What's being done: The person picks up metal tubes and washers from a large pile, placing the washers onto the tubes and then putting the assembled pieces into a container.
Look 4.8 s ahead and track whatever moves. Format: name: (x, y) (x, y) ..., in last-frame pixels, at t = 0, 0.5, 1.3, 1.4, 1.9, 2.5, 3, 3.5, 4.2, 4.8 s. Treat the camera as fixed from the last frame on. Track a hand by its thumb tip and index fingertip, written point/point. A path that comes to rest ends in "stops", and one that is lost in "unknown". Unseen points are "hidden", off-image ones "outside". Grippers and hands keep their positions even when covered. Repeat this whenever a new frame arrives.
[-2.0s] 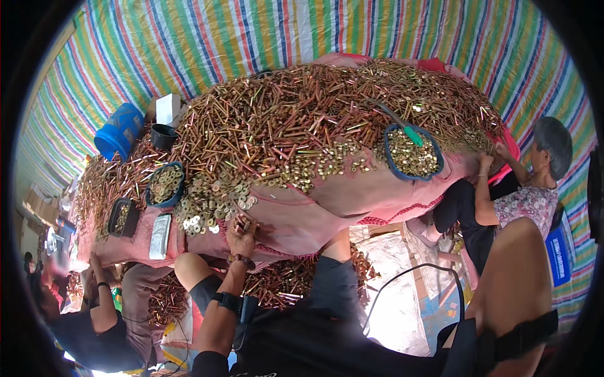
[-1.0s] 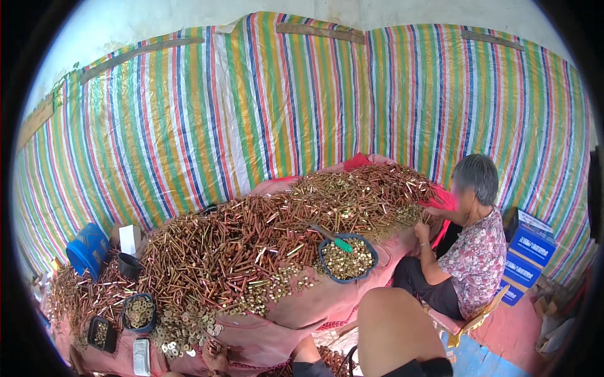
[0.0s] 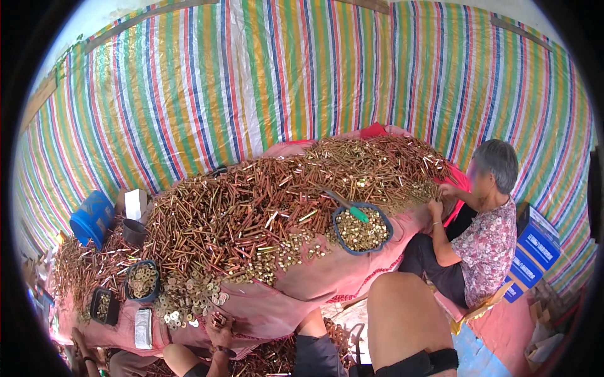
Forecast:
bunch of copper-colored metal tubes: (219, 320) (219, 320) (207, 333) (221, 322) (229, 320) (228, 323) (218, 320) (213, 320) (225, 315) (225, 315)
left hand: (230, 319)/(223, 319) (231, 319)/(223, 316) (219, 329)/(213, 325) (231, 319)/(224, 319) (233, 321)/(231, 316) (237, 322)/(231, 320) (230, 318)/(226, 316) (225, 317)/(220, 314) (236, 316)/(230, 309) (236, 314)/(231, 309)
right hand: (299, 343)/(298, 340) (296, 348)/(295, 344) (277, 361)/(273, 355) (290, 357)/(287, 350) (278, 365)/(276, 355) (273, 363)/(268, 353) outside (266, 357)/(270, 355) outside (267, 266)/(226, 271)

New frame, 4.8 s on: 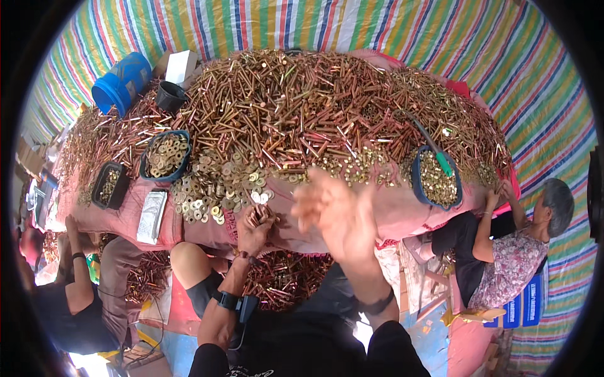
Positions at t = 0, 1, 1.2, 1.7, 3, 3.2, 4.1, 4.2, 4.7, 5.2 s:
single copper-colored metal tube: hidden hidden hidden hidden hidden hidden (272, 191) (274, 194) (262, 206) hidden
right hand: (375, 186)/(309, 172) (272, 199)/(272, 189) (270, 202)/(269, 192) (276, 197)/(279, 193) (294, 181)/(297, 173) (295, 177)/(298, 174) (275, 193)/(279, 170) (275, 197)/(278, 176) (269, 208)/(268, 201) (289, 173)/(292, 170)

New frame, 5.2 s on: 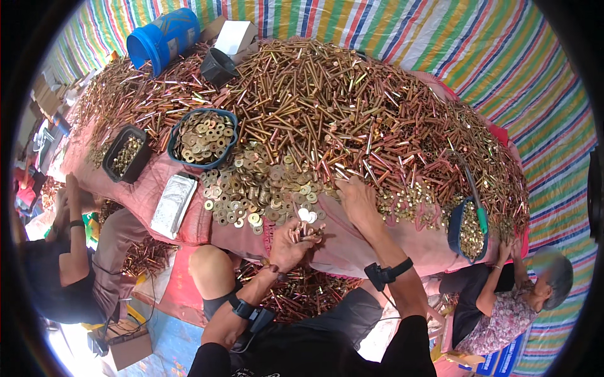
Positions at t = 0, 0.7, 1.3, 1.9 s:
right hand: (341, 190)/(343, 188) (354, 194)/(356, 193) (354, 196)/(351, 191) (341, 219)/(336, 210)

